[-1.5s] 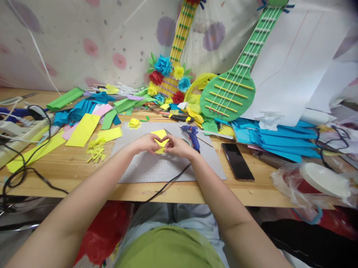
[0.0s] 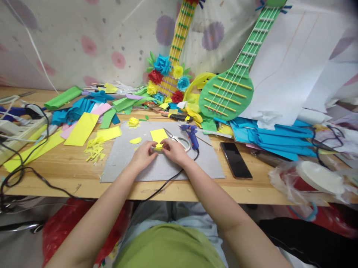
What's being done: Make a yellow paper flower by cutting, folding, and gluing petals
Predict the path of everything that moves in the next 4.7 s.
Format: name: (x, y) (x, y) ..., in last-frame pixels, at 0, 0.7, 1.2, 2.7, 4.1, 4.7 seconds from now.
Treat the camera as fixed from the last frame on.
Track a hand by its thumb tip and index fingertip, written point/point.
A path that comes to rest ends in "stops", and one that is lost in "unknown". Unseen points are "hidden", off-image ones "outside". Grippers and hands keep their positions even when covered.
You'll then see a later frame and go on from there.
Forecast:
small yellow paper petal: (159, 147) (159, 148) (159, 148) (163, 133) (160, 142) (161, 141)
left hand: (156, 154)/(158, 145) (155, 153)/(157, 147) (156, 153)/(158, 146) (160, 133)/(159, 134) (160, 138)/(158, 141) (158, 139)/(156, 140)
right hand: (165, 150)/(160, 145) (164, 151)/(160, 146) (164, 152)/(159, 146) (164, 135)/(168, 133) (162, 140)/(164, 137) (162, 142)/(165, 138)

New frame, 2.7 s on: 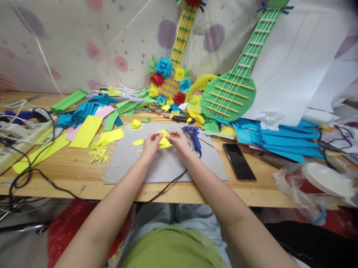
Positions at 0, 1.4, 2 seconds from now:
small yellow paper petal: (164, 134) (162, 143) (162, 142)
left hand: (162, 134)/(161, 135) (161, 139)/(159, 143) (160, 140)/(157, 141)

